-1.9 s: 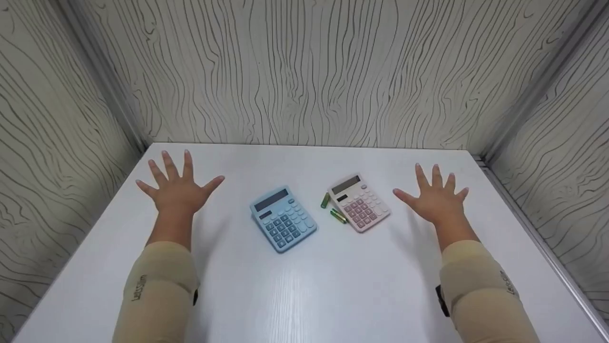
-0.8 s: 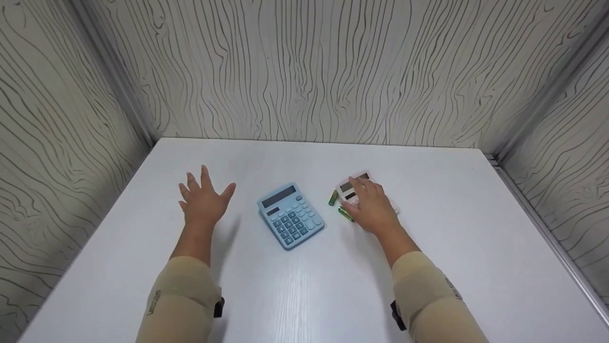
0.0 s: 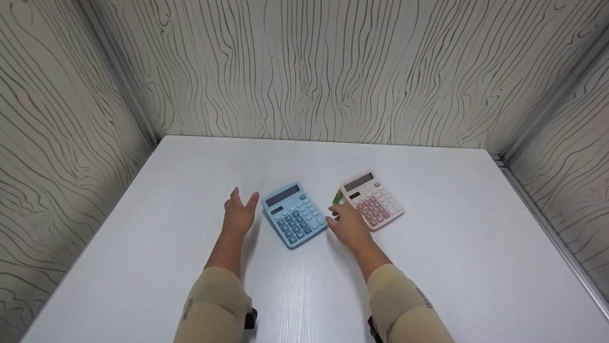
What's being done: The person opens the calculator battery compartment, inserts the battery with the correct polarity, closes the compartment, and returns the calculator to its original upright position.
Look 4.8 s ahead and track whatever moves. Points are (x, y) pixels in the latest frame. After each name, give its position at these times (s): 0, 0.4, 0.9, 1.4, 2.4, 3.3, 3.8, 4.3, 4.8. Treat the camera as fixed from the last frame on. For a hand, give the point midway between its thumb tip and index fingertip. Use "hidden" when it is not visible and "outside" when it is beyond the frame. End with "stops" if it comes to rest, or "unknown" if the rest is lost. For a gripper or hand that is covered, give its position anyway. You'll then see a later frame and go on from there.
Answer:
blue calculator: (294, 215) (294, 215) (294, 215) (295, 219) (304, 208) (317, 204) (320, 203) (322, 200) (324, 195)
left hand: (253, 199) (266, 205) (273, 209) (275, 213) (283, 204) (299, 202) (303, 203) (307, 197) (313, 189)
right hand: (335, 222) (336, 226) (331, 233) (332, 232) (339, 223) (350, 217) (345, 223) (347, 219) (351, 211)

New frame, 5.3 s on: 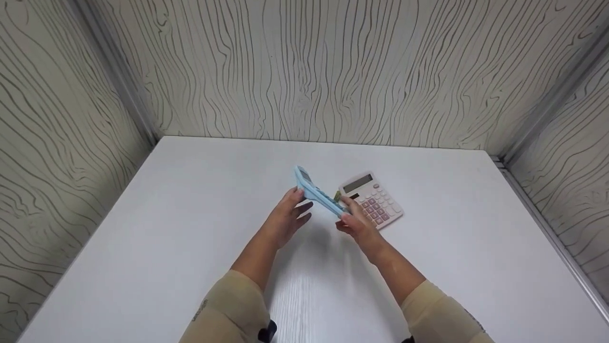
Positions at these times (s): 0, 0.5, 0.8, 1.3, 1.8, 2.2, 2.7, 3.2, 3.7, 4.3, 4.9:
blue calculator: (319, 194) (316, 194) (314, 193) (313, 197) (317, 203) (321, 204) (323, 207) (320, 212) (312, 227) (309, 243) (308, 245)
blue battery cover: hidden hidden hidden hidden hidden hidden (314, 195) (314, 197) (311, 211) (307, 225) (306, 227)
left hand: (314, 194) (313, 194) (311, 191) (309, 191) (313, 195) (311, 195) (309, 198) (303, 204) (298, 217) (294, 233) (294, 237)
right hand: (347, 212) (339, 217) (336, 216) (330, 213) (327, 214) (335, 208) (343, 208) (343, 211) (337, 231) (332, 243) (332, 244)

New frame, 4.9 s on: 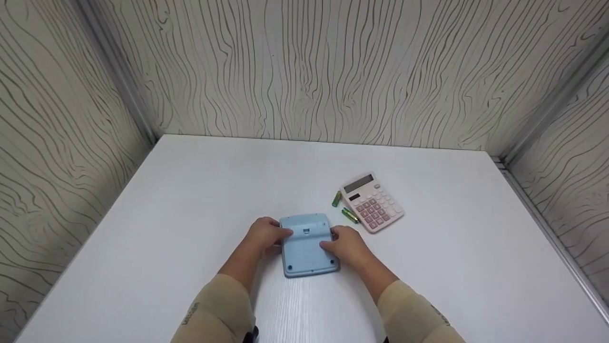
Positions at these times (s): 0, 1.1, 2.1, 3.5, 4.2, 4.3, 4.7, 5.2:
blue battery cover: (306, 227) (305, 227) (302, 227) hidden (342, 227) (343, 231) (344, 236) (344, 237)
right hand: (332, 245) (321, 234) (312, 236) (329, 229) (353, 240) (354, 243) (355, 250) (353, 249)

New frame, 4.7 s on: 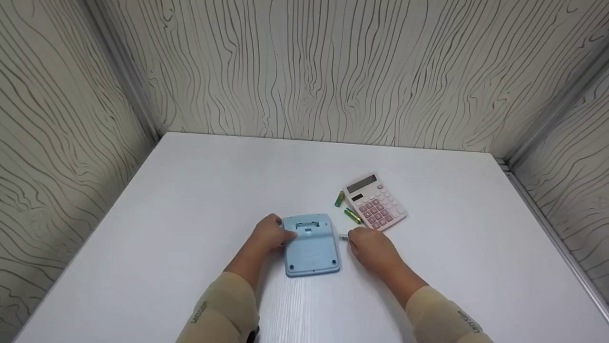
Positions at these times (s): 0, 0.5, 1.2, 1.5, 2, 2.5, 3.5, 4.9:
green battery: (353, 216) (353, 216) (350, 213) (349, 213) (346, 220) (343, 218) (315, 217) (302, 224)
right hand: (357, 250) (355, 250) (360, 226) (360, 228) (360, 230) (353, 227) (321, 229) (306, 231)

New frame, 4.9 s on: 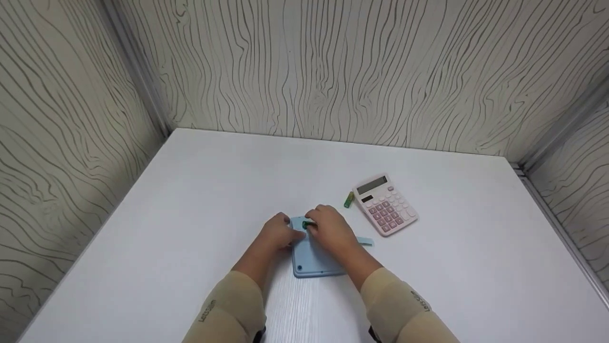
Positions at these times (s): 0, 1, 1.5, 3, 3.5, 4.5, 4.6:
right hand: (315, 231) (315, 236) (316, 236) (337, 232) (357, 238) (367, 252) (369, 251)

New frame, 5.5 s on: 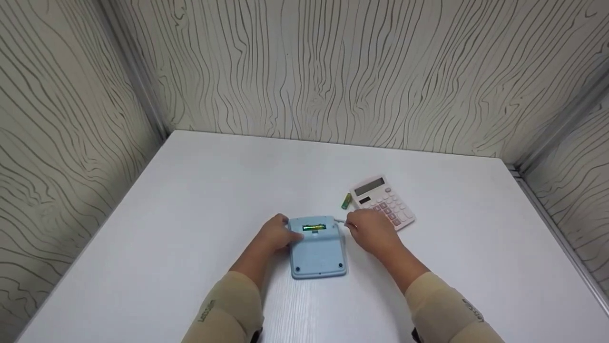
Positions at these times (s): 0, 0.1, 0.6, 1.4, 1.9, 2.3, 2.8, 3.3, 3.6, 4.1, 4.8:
blue battery cover: (342, 221) (337, 221) (313, 225) (309, 225) (308, 226) (309, 226) (310, 226) (315, 227) (315, 228) (315, 228) (316, 219)
right hand: (354, 235) (349, 234) (328, 236) (322, 239) (323, 241) (323, 242) (322, 241) (335, 234) (339, 237) (339, 238) (343, 228)

